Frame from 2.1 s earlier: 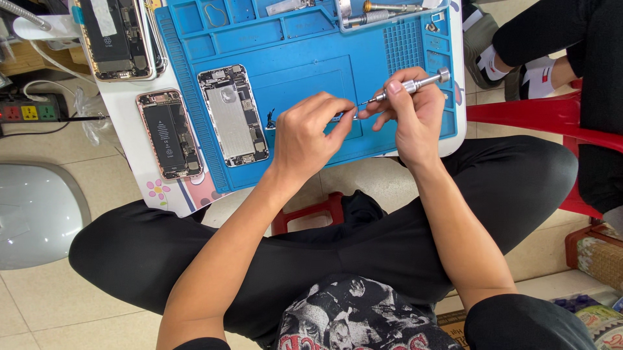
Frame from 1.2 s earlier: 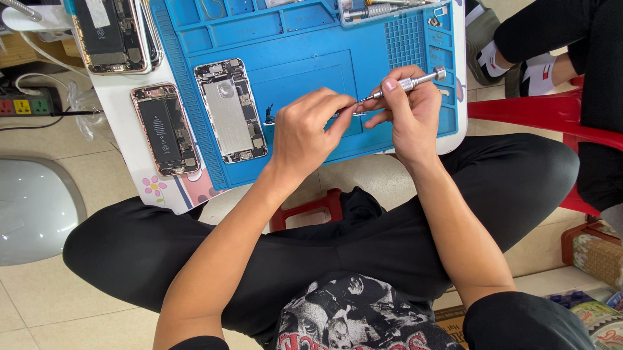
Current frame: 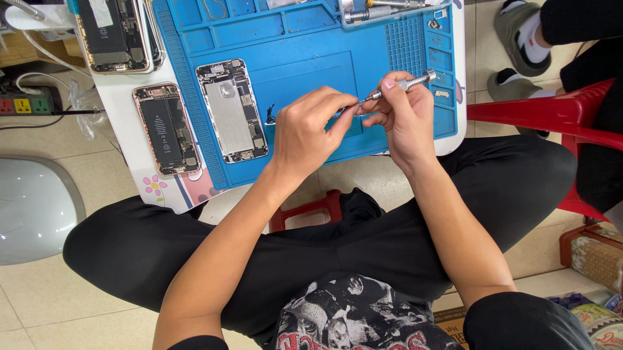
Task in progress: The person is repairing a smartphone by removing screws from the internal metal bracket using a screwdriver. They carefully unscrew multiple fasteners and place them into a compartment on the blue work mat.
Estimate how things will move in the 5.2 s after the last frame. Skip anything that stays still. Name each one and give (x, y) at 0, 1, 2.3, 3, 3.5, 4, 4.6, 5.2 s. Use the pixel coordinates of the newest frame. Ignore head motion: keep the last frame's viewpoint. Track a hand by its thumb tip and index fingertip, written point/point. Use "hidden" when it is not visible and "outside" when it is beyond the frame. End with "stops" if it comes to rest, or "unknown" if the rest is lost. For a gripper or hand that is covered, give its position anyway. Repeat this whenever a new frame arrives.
silver precision screwdriver: (399, 88) (404, 93) (389, 104) (383, 94) (377, 101) (378, 99) (376, 102) (381, 104)
left hand: (351, 103)/(358, 104) (352, 118)/(354, 112) (356, 115)/(350, 116) (358, 114)/(352, 113) (359, 115)/(353, 114) (353, 117)/(355, 114) stops
right hand: (387, 81)/(381, 89) (380, 91)/(381, 98) (361, 104)/(366, 97) (390, 90)/(397, 61) (383, 89)/(385, 80) (382, 97)/(376, 73) (366, 106)/(371, 80) (373, 100)/(378, 91)

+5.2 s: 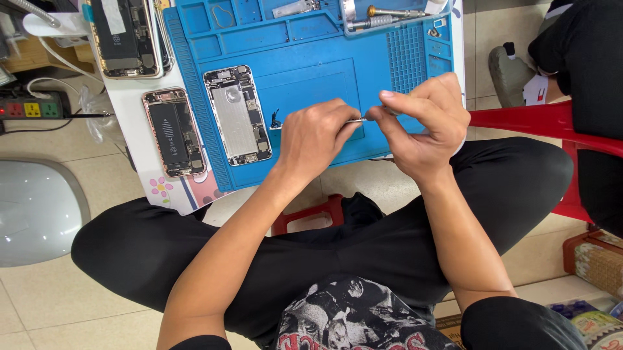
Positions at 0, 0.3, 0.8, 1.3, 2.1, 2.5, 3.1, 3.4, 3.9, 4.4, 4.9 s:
silver precision screwdriver: (382, 109) (382, 107) (379, 108) (402, 109) (416, 96) (455, 76) (451, 71) (441, 71) (449, 73) (456, 71) (468, 67)
white phone screen assembly: (329, 123) (330, 123) (329, 123) (327, 117) (329, 113) (329, 110) (326, 108) (329, 108) stops
left hand: (355, 122)/(357, 119) (355, 122)/(357, 117) (355, 123)/(357, 119) (322, 124)/(325, 118) (333, 117)/(334, 111) (328, 113)/(328, 104) (328, 113)/(328, 104) (329, 110)/(330, 104) stops
right hand: (374, 105)/(379, 96) (374, 104)/(380, 93) (371, 105)/(376, 98) (375, 117)/(373, 95) (386, 98)/(390, 76) (445, 67)/(441, 62) (441, 67)/(444, 63) (441, 67)/(434, 62) (443, 67)/(437, 62) (444, 67)/(442, 60) (449, 58)/(454, 62)

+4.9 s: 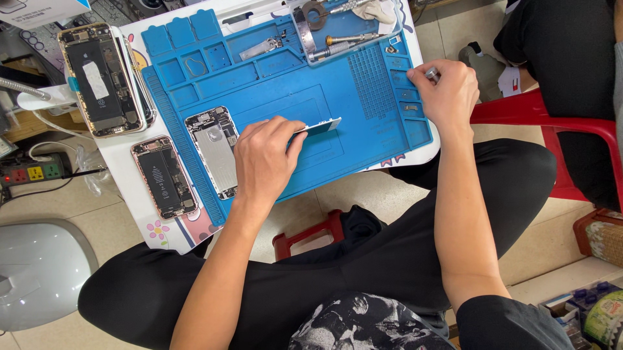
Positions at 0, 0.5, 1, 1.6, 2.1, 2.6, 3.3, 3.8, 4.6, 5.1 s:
silver precision screwdriver: (430, 75) (416, 82) (415, 79) (399, 77) (404, 81) (355, 124) (330, 140) (336, 152) (373, 115) (380, 109)
white phone screen assembly: (304, 130) (304, 131) (305, 131) (305, 131) (306, 131) (302, 136) (287, 147) (294, 150) (303, 141) (305, 140)
left hand: (304, 132)/(303, 126) (304, 132)/(303, 127) (305, 133)/(303, 128) (305, 133)/(302, 128) (305, 134)/(304, 128) (315, 132)/(313, 125) (305, 133)/(311, 133) (307, 135)/(312, 136) (306, 128)/(311, 131) (306, 125)/(310, 127)
right hand: (411, 69)/(417, 72) (400, 76)/(404, 72) (402, 75)/(405, 75) (400, 77)/(402, 76) (402, 80)/(406, 81) (339, 118)/(341, 121) (314, 132)/(319, 136) (319, 140)/(317, 145) (364, 100)/(356, 115) (347, 103)/(363, 106)

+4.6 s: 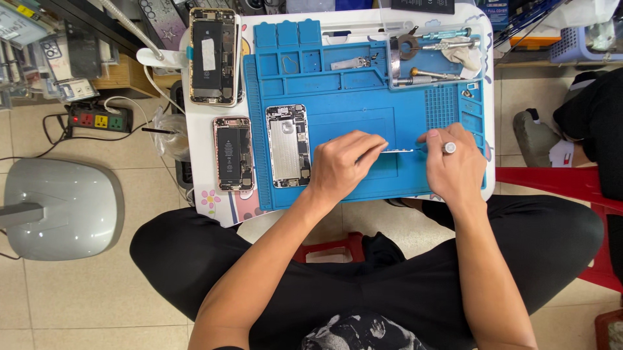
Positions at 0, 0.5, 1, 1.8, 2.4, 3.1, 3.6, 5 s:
silver precision screwdriver: (440, 148) (456, 142) (427, 141) (429, 139) (429, 141) (427, 140) (428, 139) (459, 122)
white phone screen assembly: (375, 153) (377, 152) (367, 149) (367, 149) (367, 149) (368, 150) (368, 149) (367, 129)
left hand: (381, 142)/(386, 146) (382, 140)/(385, 142) (380, 138)/(383, 141) (382, 139)/(384, 143) (384, 141)/(383, 144) (384, 141)/(385, 145) (384, 141)/(386, 146) (371, 133)/(370, 129)
right hand: (436, 132)/(421, 143) (426, 129)/(438, 136) (425, 133)/(413, 138) (423, 131)/(414, 136) (423, 131)/(414, 136) (419, 131)/(412, 137) (424, 130)/(413, 136) (459, 111)/(444, 114)

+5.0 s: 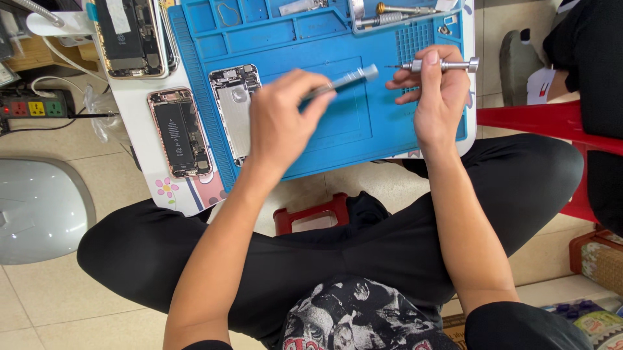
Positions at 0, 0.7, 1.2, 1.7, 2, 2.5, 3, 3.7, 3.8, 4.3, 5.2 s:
silver precision screwdriver: (434, 66) (426, 60) (423, 69) (378, 86) (297, 108) (284, 104) (272, 76) (458, 69) (445, 75) (388, 83) (396, 99)
white phone screen assembly: (328, 87) (274, 50) (273, 57) (253, 52) (238, 51) (234, 43) (178, 25) (345, 105) (347, 110) (331, 111) (345, 116)
left hand: (333, 92)/(331, 87) (244, 40)/(234, 22) (251, 34)/(245, 21) (238, 30)/(234, 35) (226, 34)/(224, 32) (218, 33)/(222, 27) (151, 26)/(139, 2) (336, 107)/(350, 100) (341, 112)/(352, 105) (350, 104)/(356, 97) (344, 98)/(350, 97)
right hand: (434, 53)/(417, 58) (430, 50)/(410, 46) (416, 59)/(405, 54) (366, 81)/(356, 77) (290, 115)/(285, 117) (298, 104)/(281, 113) (282, 85)/(275, 94) (427, 58)/(446, 56) (416, 66)/(435, 63) (360, 96)/(374, 91) (372, 105)/(380, 115)

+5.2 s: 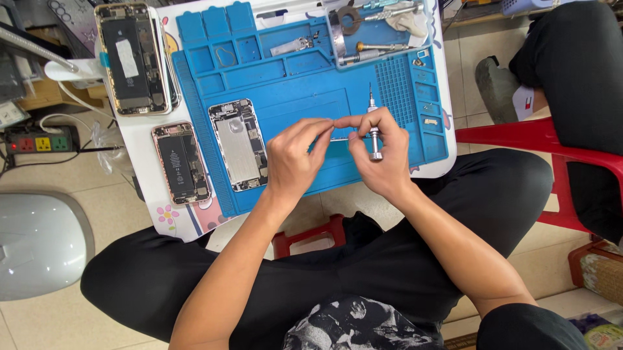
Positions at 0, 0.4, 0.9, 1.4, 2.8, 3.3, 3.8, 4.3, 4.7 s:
silver precision screwdriver: (374, 124) (397, 87) (391, 94) (385, 109) (381, 114) (374, 119) stops
white phone screen assembly: (331, 141) (329, 142) (328, 141) (325, 141) (325, 141) (320, 142) stops
right hand: (354, 130)/(360, 139) (386, 92)/(377, 87) (375, 96)/(372, 101) (376, 104)/(369, 107) (369, 107)/(365, 111) (360, 113)/(358, 116) stops

